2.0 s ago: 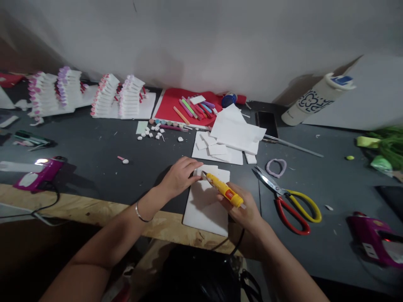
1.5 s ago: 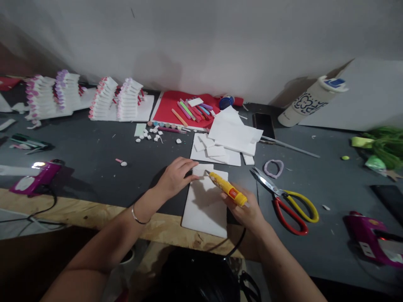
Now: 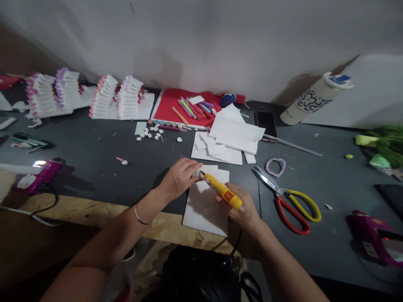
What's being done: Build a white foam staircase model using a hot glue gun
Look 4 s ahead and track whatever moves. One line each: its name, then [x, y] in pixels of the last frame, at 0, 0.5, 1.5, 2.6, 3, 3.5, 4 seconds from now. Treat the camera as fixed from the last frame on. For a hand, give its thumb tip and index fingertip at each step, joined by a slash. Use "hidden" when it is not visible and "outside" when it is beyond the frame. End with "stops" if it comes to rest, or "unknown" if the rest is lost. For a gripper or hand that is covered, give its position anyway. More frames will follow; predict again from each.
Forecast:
yellow hot glue gun: [224, 191] [227, 189] [234, 187] [228, 189] [233, 188] [223, 191] [234, 185]
right hand: [215, 196]/[224, 204] [220, 192]/[228, 202] [225, 190]/[234, 202] [220, 193]/[229, 204] [224, 191]/[231, 203] [213, 196]/[224, 205] [225, 189]/[232, 201]

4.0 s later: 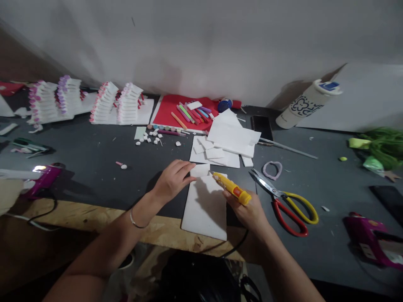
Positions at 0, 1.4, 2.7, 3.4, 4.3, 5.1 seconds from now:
yellow hot glue gun: [232, 188] [260, 174] [261, 173] [257, 175] [246, 176] [245, 177]
small white foam rectangle: [200, 170] [212, 167] [213, 175] stops
left hand: [197, 180]/[196, 166] [205, 171]/[207, 163] [205, 181]/[209, 172] stops
right hand: [223, 192]/[230, 204] [255, 171]/[247, 176] [255, 170]/[247, 175] [248, 171]/[240, 172] [235, 173]/[228, 173] [235, 173]/[227, 172]

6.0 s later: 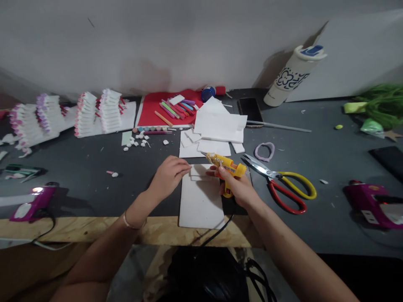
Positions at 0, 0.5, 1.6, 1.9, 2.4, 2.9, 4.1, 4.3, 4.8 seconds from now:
yellow hot glue gun: [227, 167] [227, 168] [221, 177] [216, 182] [227, 176] [227, 173] [216, 183] [214, 184] [213, 185]
narrow white foam strip: hidden hidden [187, 153] [195, 161] [185, 153] [170, 155] stops
left hand: [189, 170]/[193, 169] [189, 180]/[193, 178] [181, 162]/[179, 151] [189, 169]/[186, 158] [182, 162]/[176, 153] [189, 174]/[184, 159] [190, 175]/[190, 165] [190, 174]/[190, 168] [190, 174]/[190, 168]
right hand: [216, 167]/[211, 165] [216, 167]/[212, 167] [210, 183]/[211, 187] [205, 189]/[210, 194] [215, 182]/[219, 189] [217, 179]/[222, 187] [207, 191]/[218, 195] stops

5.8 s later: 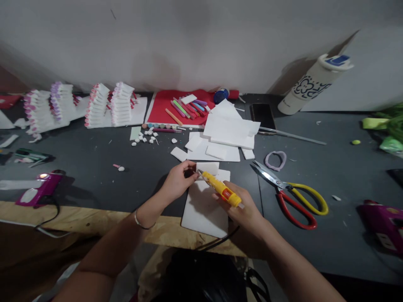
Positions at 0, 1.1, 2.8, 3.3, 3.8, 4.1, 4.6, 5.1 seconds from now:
yellow hot glue gun: [222, 189] [222, 189] [229, 185] [231, 184] [232, 183] [232, 181] [259, 171] [260, 169]
small white foam rectangle: [208, 169] [207, 168] [202, 163] [200, 163] [199, 162] [198, 161] [208, 177] [212, 179]
left hand: [197, 175]/[197, 169] [197, 175]/[197, 169] [194, 171]/[193, 166] [191, 170]/[191, 166] [189, 169]/[189, 165] [189, 169]/[188, 164] [202, 185]/[198, 179] [171, 157]/[177, 152]
right hand: [214, 194]/[223, 202] [213, 196]/[222, 203] [219, 190]/[224, 197] [220, 190]/[227, 199] [221, 187]/[228, 198] [221, 188]/[230, 198] [249, 170]/[240, 179] [255, 162]/[247, 171]

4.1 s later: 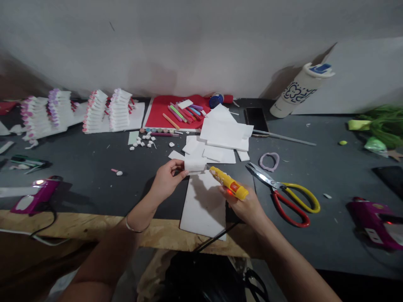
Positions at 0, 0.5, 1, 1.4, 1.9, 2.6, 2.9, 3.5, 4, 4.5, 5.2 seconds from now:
yellow hot glue gun: [229, 183] [253, 173] [254, 170] [252, 169] [254, 167] [254, 166] [253, 166] [254, 166] [250, 167] [248, 168] [253, 169]
small white foam rectangle: [196, 164] [205, 179] stops
narrow white foam strip: [176, 156] [176, 156] [176, 157] [195, 164] [214, 173] [214, 173] [213, 173] [214, 173] [214, 173] stops
left hand: [187, 172]/[186, 167] [200, 188]/[196, 181] [169, 161]/[175, 156] [184, 169]/[185, 160] [200, 177]/[202, 170] [200, 178]/[202, 171] [200, 178]/[202, 171] [200, 178]/[203, 172] [201, 180]/[203, 173] [203, 180]/[204, 172] [201, 171]/[200, 168]
right hand: [218, 189]/[227, 200] [244, 172]/[236, 180] [249, 164]/[242, 173] [249, 161]/[240, 172] [251, 159]/[241, 171] [250, 159]/[240, 171] [251, 159]/[240, 170] [250, 159]/[240, 171] [248, 166]/[237, 178] [246, 163]/[237, 177] [252, 164]/[240, 176]

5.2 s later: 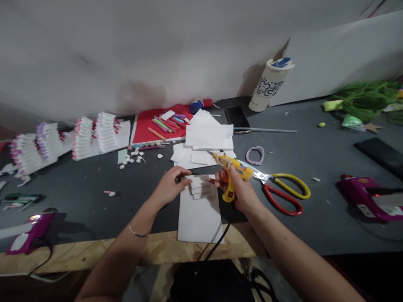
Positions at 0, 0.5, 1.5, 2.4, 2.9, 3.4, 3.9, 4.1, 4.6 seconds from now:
yellow hot glue gun: [234, 169] [234, 173] [230, 172] [227, 177] [226, 174] [213, 189] stops
narrow white foam strip: [197, 180] [173, 160] hidden hidden hidden hidden hidden hidden hidden
small white foam rectangle: hidden hidden [184, 167] [196, 179] [197, 179] [195, 176] stops
left hand: [190, 179]/[189, 176] [176, 164]/[172, 160] [177, 177]/[176, 163] [189, 187]/[189, 177] [189, 187]/[190, 174] [187, 186]/[189, 172] stops
right hand: [230, 165]/[224, 178] [230, 170]/[224, 181] [223, 171]/[219, 183] [215, 178]/[216, 186] [216, 176]/[212, 178] [204, 197]/[207, 202] [203, 199]/[210, 206] stops

